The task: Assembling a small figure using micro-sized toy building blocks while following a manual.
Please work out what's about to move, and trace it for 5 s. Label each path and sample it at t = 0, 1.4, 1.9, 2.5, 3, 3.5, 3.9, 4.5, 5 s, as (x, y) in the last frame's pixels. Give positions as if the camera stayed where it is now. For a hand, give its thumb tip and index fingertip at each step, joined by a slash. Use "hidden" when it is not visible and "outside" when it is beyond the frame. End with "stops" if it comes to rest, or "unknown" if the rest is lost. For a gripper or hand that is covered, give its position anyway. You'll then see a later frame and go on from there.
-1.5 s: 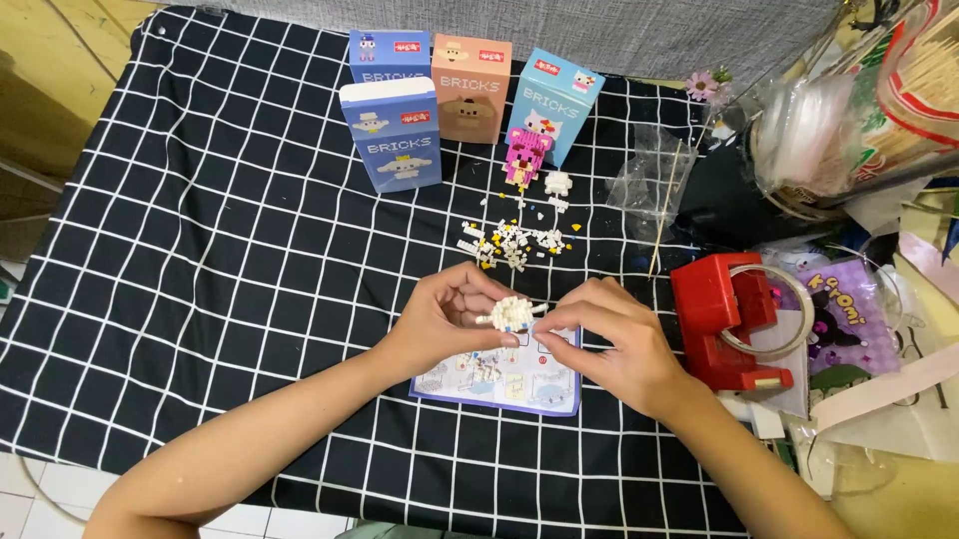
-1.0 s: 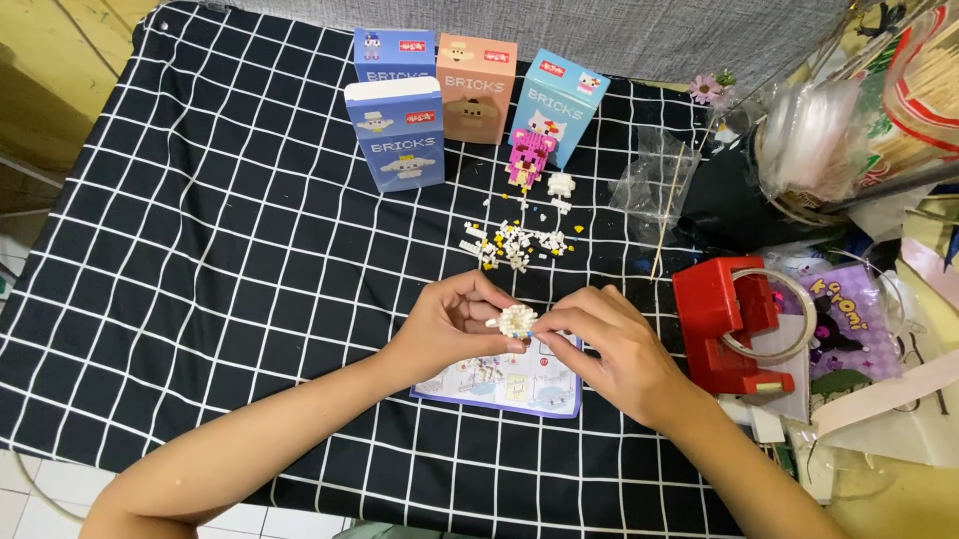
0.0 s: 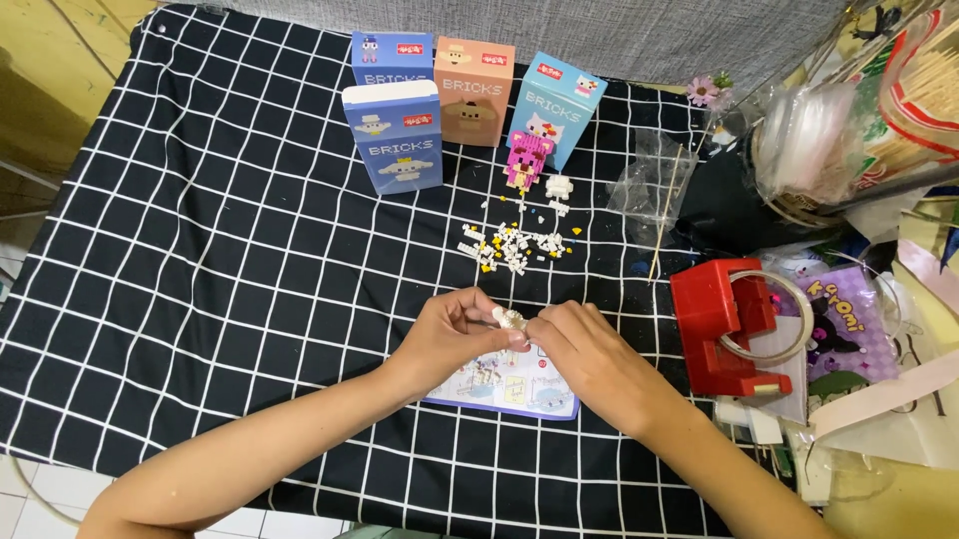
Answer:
white micro-brick figure with blue eyes: (511, 319) (512, 356) (511, 359) (486, 307) (480, 290) (491, 318) (491, 313) (526, 348) (526, 357)
left hand: (525, 342)/(514, 325) (532, 385)/(534, 360) (530, 388)/(531, 364) (506, 333)/(502, 309) (499, 308)/(503, 281) (505, 342)/(510, 313) (506, 330)/(488, 308) (510, 368)/(515, 344) (513, 387)/(511, 358)
right hand: (545, 346)/(528, 339) (549, 362)/(531, 362) (546, 367)/(533, 371) (539, 322)/(535, 312) (487, 357)/(482, 365) (492, 362)/(480, 361) (482, 364)/(485, 369) (488, 364)/(502, 361) (548, 325)/(544, 325)

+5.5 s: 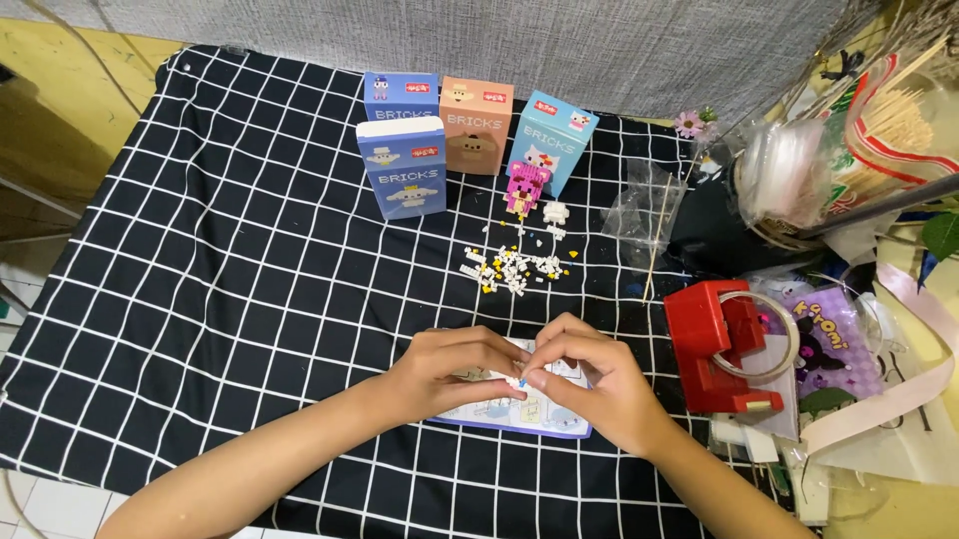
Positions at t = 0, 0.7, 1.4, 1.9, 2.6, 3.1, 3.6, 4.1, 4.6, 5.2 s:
white micro-brick figure with blue eyes: (523, 377) (520, 385) (524, 419) (524, 412) (519, 370) (525, 369) (520, 349) (515, 335) (512, 331) (510, 324)
left hand: (518, 401)/(521, 375) (520, 410)/(524, 387) (511, 433)/(521, 406) (514, 426)/(521, 402) (518, 396)/(522, 356) (517, 392)/(517, 369) (524, 373)/(525, 328) (513, 356)/(517, 313) (511, 350)/(513, 309) (510, 348)/(503, 295)
right hand: (530, 379)/(521, 375) (529, 384)/(527, 386) (533, 407)/(530, 417) (529, 402)/(526, 409) (534, 393)/(529, 362) (532, 385)/(539, 368) (539, 362)/(539, 363) (591, 393)/(580, 362) (583, 371)/(571, 359) (490, 411)/(495, 390)

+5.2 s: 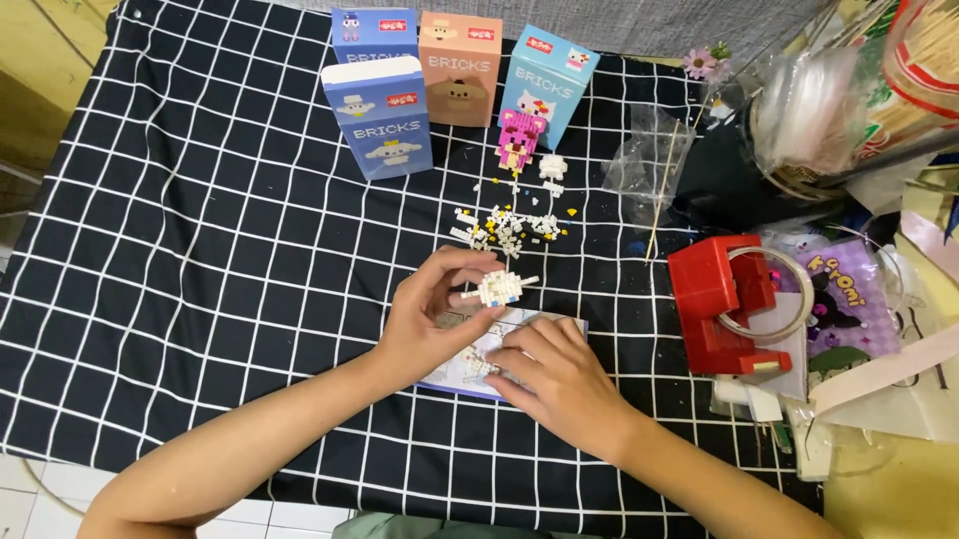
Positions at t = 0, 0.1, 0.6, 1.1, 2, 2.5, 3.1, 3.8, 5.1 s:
white micro-brick figure with blue eyes: (501, 289) (502, 292) (510, 306) (510, 308) (521, 330) (524, 348) (524, 348) (526, 365) (524, 354)
left hand: (502, 313)/(493, 258) (503, 317)/(495, 260) (505, 332)/(502, 278) (510, 329)/(507, 279) (515, 357)/(521, 296) (515, 373)/(529, 326) (513, 374)/(529, 316) (522, 386)/(531, 356) (525, 377)/(529, 345)
right hand: (483, 379)/(488, 357) (484, 377)/(490, 360) (488, 388)/(495, 381) (544, 364)/(550, 366) (541, 365)/(545, 357) (535, 367)/(533, 355) (535, 373)/(531, 361) (538, 378)/(532, 368) (541, 377)/(527, 361)

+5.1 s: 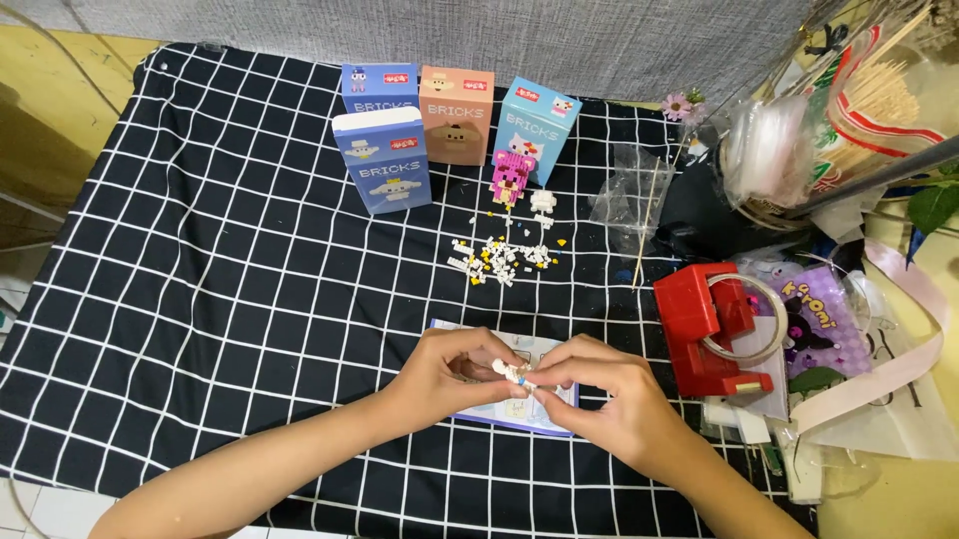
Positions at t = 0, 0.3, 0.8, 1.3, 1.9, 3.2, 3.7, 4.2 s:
white micro-brick figure with blue eyes: (518, 376) (520, 387) (517, 390) (515, 389) (519, 402) (517, 375) (519, 355) (516, 352)
left hand: (520, 399)/(524, 367) (520, 408)/(513, 380) (520, 414)/(515, 385) (519, 414)/(516, 382) (520, 424)/(523, 396) (506, 394)/(518, 378) (500, 380)/(508, 366) (499, 375)/(505, 363)
right hand: (535, 398)/(521, 383) (527, 406)/(525, 379) (527, 407)/(524, 389) (527, 401)/(526, 382) (524, 408)/(535, 397) (535, 383)/(536, 372) (573, 388)/(558, 369) (560, 452)/(550, 368)

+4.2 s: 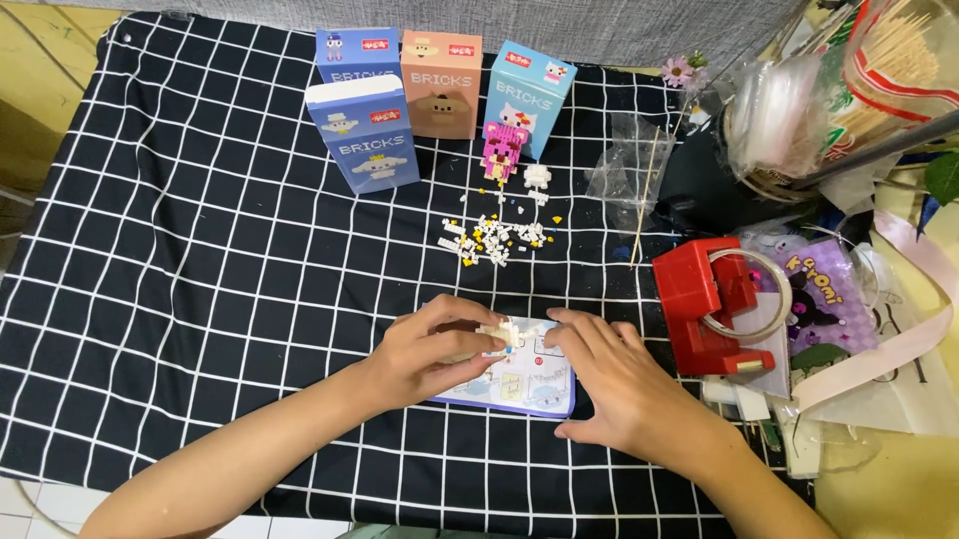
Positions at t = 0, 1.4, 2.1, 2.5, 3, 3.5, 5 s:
white micro-brick figure with blue eyes: (508, 335) (478, 297) (496, 334) (504, 343) (503, 342) (501, 358) (485, 305)
left hand: (491, 360)/(497, 348) (482, 319)/(479, 304) (496, 359)/(496, 338) (498, 368)/(505, 350) (498, 371)/(507, 351) (508, 378)/(509, 352) (491, 322)/(485, 293)
right hand: (556, 434)/(545, 350) (494, 354)/(494, 352) (528, 362)/(530, 347) (523, 369)/(518, 346) (525, 367)/(517, 349) (517, 367)/(519, 349) (457, 384)/(459, 377)

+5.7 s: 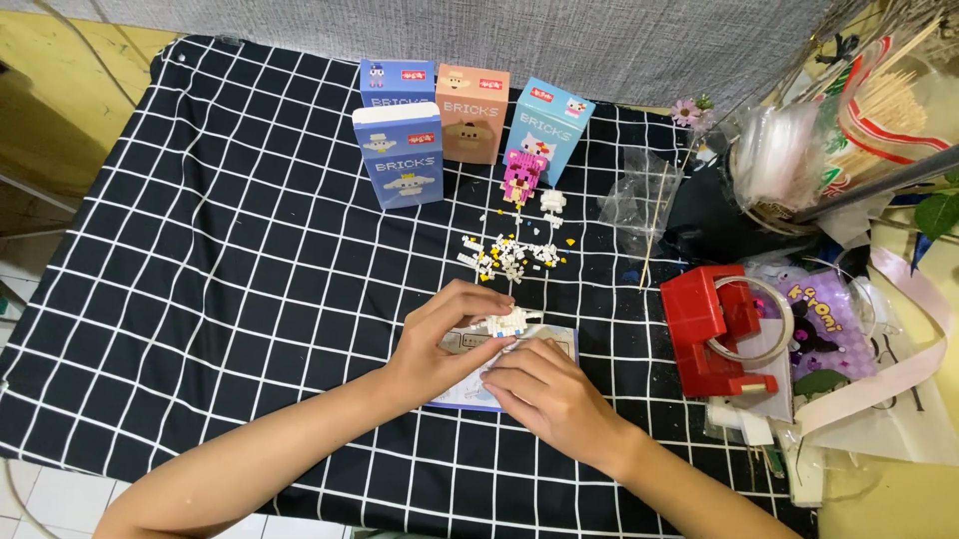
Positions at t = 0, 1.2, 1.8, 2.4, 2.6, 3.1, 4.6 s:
white micro-brick figure with blue eyes: (508, 322) (516, 360) (515, 378) (523, 386) (525, 384) (528, 379) (535, 390)
left hand: (508, 337)/(508, 313) (519, 385)/(526, 344) (522, 404)/(528, 365) (522, 412)/(515, 386) (521, 410)/(516, 381) (524, 406)/(521, 371) (522, 408)/(526, 386)
right hand: (489, 386)/(485, 382) (533, 381)/(522, 368) (523, 387)/(511, 382) (524, 405)/(509, 380) (527, 412)/(509, 376) (527, 396)/(515, 370) (531, 398)/(543, 385)

